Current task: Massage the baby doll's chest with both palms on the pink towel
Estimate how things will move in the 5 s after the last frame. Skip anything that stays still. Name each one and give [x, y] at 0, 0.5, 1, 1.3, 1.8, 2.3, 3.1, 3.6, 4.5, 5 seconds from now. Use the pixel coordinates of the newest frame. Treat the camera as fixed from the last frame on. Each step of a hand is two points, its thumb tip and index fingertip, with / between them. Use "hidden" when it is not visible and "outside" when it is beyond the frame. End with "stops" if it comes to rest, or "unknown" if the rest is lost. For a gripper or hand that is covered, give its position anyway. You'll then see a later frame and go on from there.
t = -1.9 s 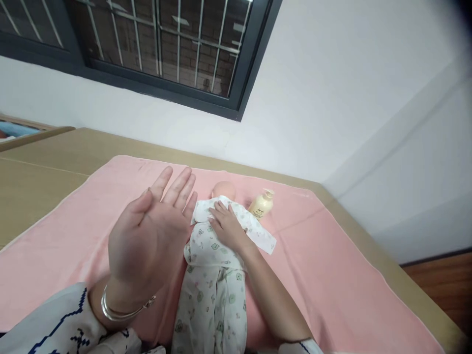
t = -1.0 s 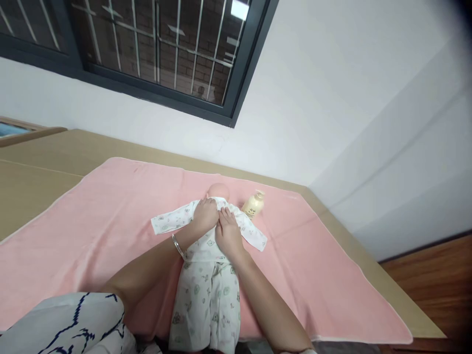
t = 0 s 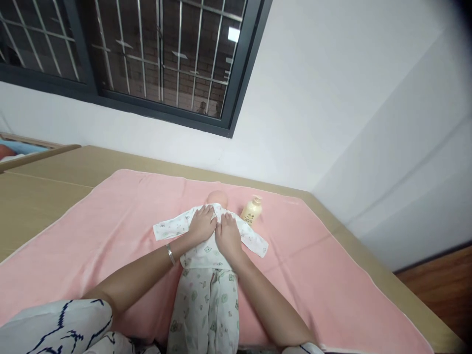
left hand: [214, 218]/[214, 209] [215, 218]/[215, 208] [217, 223]/[217, 213] [217, 219]/[217, 209] [216, 217]/[215, 207] [215, 215]/[214, 206] [215, 216]/[212, 207] [213, 215]/[213, 208] [207, 210]/[211, 204] [207, 211]/[212, 205]
right hand: [220, 222]/[221, 213] [220, 213]/[223, 207] [223, 217]/[226, 210] [223, 214]/[227, 207] [223, 213]/[227, 208] [221, 223]/[224, 214] [221, 216]/[224, 208] [220, 214]/[222, 207] [218, 213]/[220, 202] [213, 219]/[214, 208]

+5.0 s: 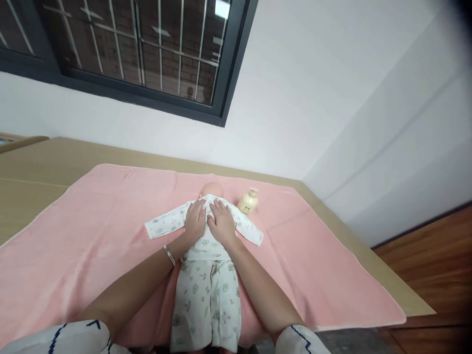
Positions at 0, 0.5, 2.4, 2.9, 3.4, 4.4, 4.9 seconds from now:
baby doll in white patterned pajamas: [208, 254] [209, 254] [208, 268] [208, 268] [208, 268] [208, 255] [209, 256]
left hand: [202, 208]/[206, 201] [208, 209]/[209, 199] [207, 200]/[224, 197] [216, 225]/[233, 218] [211, 210]/[217, 201] [208, 208]/[209, 201] [209, 211]/[209, 203]
right hand: [209, 216]/[209, 203] [240, 204]/[243, 189] [206, 220]/[211, 198] [213, 241]/[217, 211] [202, 225]/[201, 200] [214, 214]/[213, 204] [215, 212]/[219, 201]

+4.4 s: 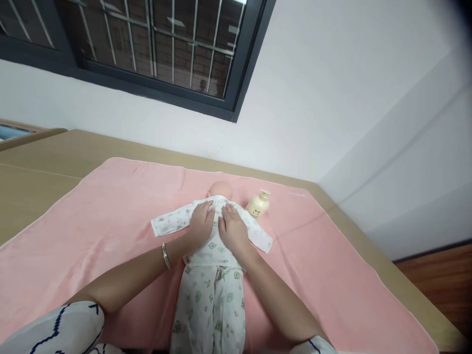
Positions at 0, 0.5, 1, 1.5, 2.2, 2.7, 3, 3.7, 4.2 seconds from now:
left hand: [215, 210]/[217, 202] [216, 212]/[216, 203] [216, 212]/[216, 202] [214, 218]/[219, 210] [217, 212]/[217, 203] [217, 221]/[218, 210] [217, 211]/[218, 205] [216, 212]/[218, 204] [218, 219]/[222, 209]
right hand: [221, 216]/[221, 205] [223, 214]/[227, 202] [224, 215]/[228, 203] [222, 215]/[224, 202] [222, 223]/[222, 211] [224, 220]/[226, 210] [222, 231]/[222, 216] [223, 223]/[223, 211] [225, 213]/[226, 204]

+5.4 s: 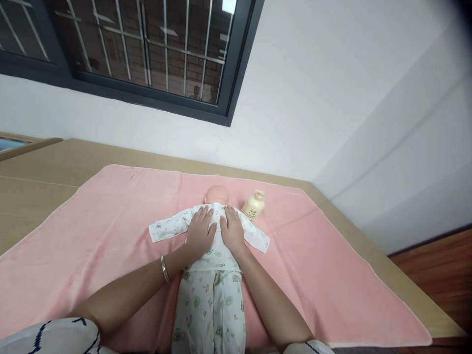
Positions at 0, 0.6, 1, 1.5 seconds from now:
right hand: [222, 216]/[223, 206] [219, 227]/[224, 213] [219, 216]/[222, 206] [222, 210]/[224, 201]

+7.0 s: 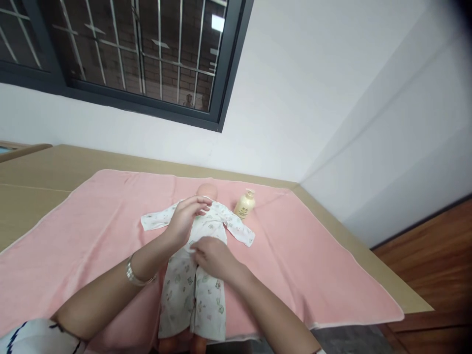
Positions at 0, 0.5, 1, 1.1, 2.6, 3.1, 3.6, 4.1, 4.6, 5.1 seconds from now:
left hand: [206, 203]/[210, 202] [230, 179]/[239, 186] [215, 184]/[226, 187] [206, 188]/[218, 190] unknown
right hand: [197, 249]/[191, 247] [247, 197]/[248, 185] [236, 198]/[245, 187] [237, 198]/[246, 185] [191, 225]/[208, 192] unknown

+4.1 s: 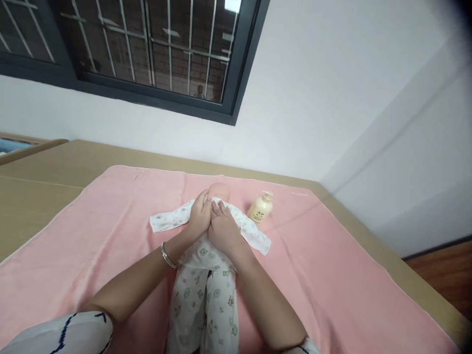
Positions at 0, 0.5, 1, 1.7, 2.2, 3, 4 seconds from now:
left hand: [210, 197]/[212, 189] [204, 204]/[209, 198] [205, 215]/[211, 209] [212, 218]/[213, 207] [212, 213]/[216, 204] [209, 215]/[213, 204] [210, 217]/[214, 206]
right hand: [210, 218]/[206, 202] [213, 225]/[210, 210] [210, 229]/[206, 214] [218, 222]/[220, 210] [213, 231]/[216, 216] [216, 222]/[220, 207] [215, 225]/[217, 212]

